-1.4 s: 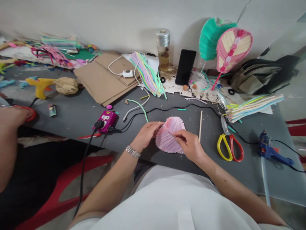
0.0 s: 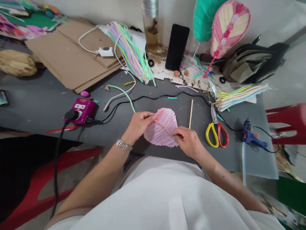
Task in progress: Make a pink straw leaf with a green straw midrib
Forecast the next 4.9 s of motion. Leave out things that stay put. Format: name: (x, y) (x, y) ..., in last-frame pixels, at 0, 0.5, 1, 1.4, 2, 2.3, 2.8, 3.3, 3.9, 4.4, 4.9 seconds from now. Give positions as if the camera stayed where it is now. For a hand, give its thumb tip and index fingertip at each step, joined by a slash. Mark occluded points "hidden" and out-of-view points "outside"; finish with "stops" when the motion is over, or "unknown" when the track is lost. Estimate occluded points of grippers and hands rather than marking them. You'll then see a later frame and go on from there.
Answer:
short pink straw: (164, 127) (163, 121) (189, 102) stops
light green straw: (125, 93) (125, 93) (125, 93) (125, 93) (123, 93) (137, 91) (164, 129) (165, 123) (165, 125) (167, 127) (166, 128)
left hand: (158, 116)/(158, 118) (160, 116)/(158, 118) (160, 117)/(157, 116) (144, 110)/(144, 106) (133, 103)/(130, 107) (134, 106)/(134, 108) (152, 122)/(152, 124) (150, 122)/(152, 121) (154, 126)/(159, 120) (161, 135)/(163, 124) (161, 136)/(161, 123)
right hand: (178, 136)/(173, 137) (175, 125)/(175, 128) (206, 115)/(200, 116) (207, 120)/(204, 123) (205, 122)/(205, 121) (199, 124)/(197, 123) (178, 137)/(173, 138) (176, 133)/(172, 135) (173, 132)/(169, 134) (174, 132)/(171, 135) (174, 133)/(172, 136)

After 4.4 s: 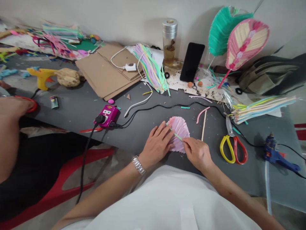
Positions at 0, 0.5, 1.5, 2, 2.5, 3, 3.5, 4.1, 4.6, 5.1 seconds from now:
light green straw: (178, 136) (177, 137) (183, 140) (181, 140) (185, 140) (185, 139) (183, 139) (183, 140) stops
right hand: (185, 142)/(183, 144) (185, 143)/(183, 146) (200, 157)/(195, 160) (196, 151)/(196, 157) (200, 155)/(195, 157) (205, 157)/(200, 162) (204, 156)/(195, 154) (200, 156)/(194, 156) stops

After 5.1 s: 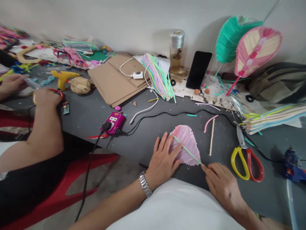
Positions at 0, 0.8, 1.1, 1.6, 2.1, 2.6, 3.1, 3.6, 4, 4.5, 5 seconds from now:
light green straw: (188, 152) (190, 153) (190, 152) (190, 152) (190, 153) (187, 150) (191, 146) (191, 151) (191, 150) (190, 153) (187, 156)
left hand: (180, 160)/(182, 145) (183, 160)/(186, 146) (182, 164)/(187, 148) (182, 164)/(187, 148) (183, 165)/(187, 151) (183, 166)/(188, 150) (175, 145)/(172, 130) (187, 138)/(184, 133) (189, 139)/(189, 138) (182, 142)/(185, 142) (176, 150)/(174, 154)
right hand: (208, 170)/(202, 170) (211, 172)/(203, 168) (207, 170)/(204, 170) (207, 169)/(204, 170) (206, 169)/(201, 168) (207, 169)/(198, 164) stops

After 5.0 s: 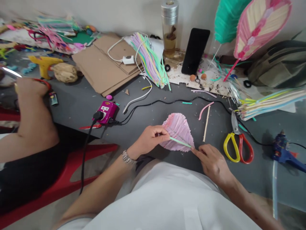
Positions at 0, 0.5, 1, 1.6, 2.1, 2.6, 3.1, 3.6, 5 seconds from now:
light green straw: (181, 142) (180, 138) (181, 136) (173, 125) (173, 125) (170, 122) (170, 122) (176, 131) (183, 137)
left hand: (169, 137)/(167, 141) (165, 126)/(164, 128) (167, 122)/(166, 124) (168, 122)/(167, 119) (168, 120)/(169, 119) (173, 123)/(168, 121) (172, 124)/(167, 123) stops
right hand: (200, 154)/(192, 150) (200, 154)/(191, 150) (198, 154)/(191, 151) (180, 133)/(175, 128) (178, 134)/(173, 130) (178, 134)/(174, 130) (178, 135)/(174, 132) (183, 138)/(178, 135) (198, 154)/(199, 159)

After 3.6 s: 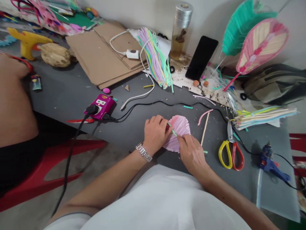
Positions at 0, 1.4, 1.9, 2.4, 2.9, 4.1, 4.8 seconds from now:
light green straw: (175, 134) (181, 141) (181, 142) (182, 143) (182, 143) (182, 142) (197, 139)
left hand: (173, 126)/(167, 125) (173, 129)/(167, 126) (178, 136)/(170, 125) (182, 140)/(171, 123) (181, 141)/(170, 122) (178, 135)/(167, 117) (173, 134)/(174, 130)
right hand: (182, 142)/(177, 139) (195, 159)/(195, 164) (194, 161)/(193, 163) (195, 160)/(194, 165) (195, 161)/(194, 164) (196, 158)/(195, 161) (204, 159)/(203, 162)

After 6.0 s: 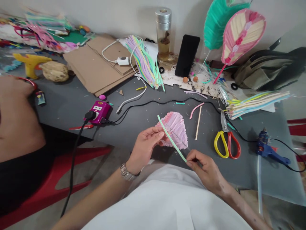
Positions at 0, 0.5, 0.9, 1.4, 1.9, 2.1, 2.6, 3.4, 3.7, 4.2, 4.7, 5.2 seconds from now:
light green straw: (171, 139) (181, 144) (184, 146) (167, 141) (159, 139) (164, 146) stops
blue hot glue gun: (267, 148) (267, 148) (267, 148) (269, 151) outside (232, 130) (186, 116) (180, 119) (181, 119) stops
left hand: (168, 133)/(167, 133) (182, 137)/(179, 139) (194, 149)/(187, 145) (172, 143)/(164, 141) (159, 137)/(159, 140) stops
right hand: (189, 161)/(191, 167) (190, 169)/(192, 171) (193, 177)/(196, 177) (279, 159)/(278, 146) (301, 148)/(293, 142) (221, 138)/(220, 136) (179, 124)/(184, 127) (176, 125)/(176, 123) (176, 125)/(178, 124) (176, 126)/(179, 125) (177, 127)/(179, 125) (177, 128)/(182, 129)

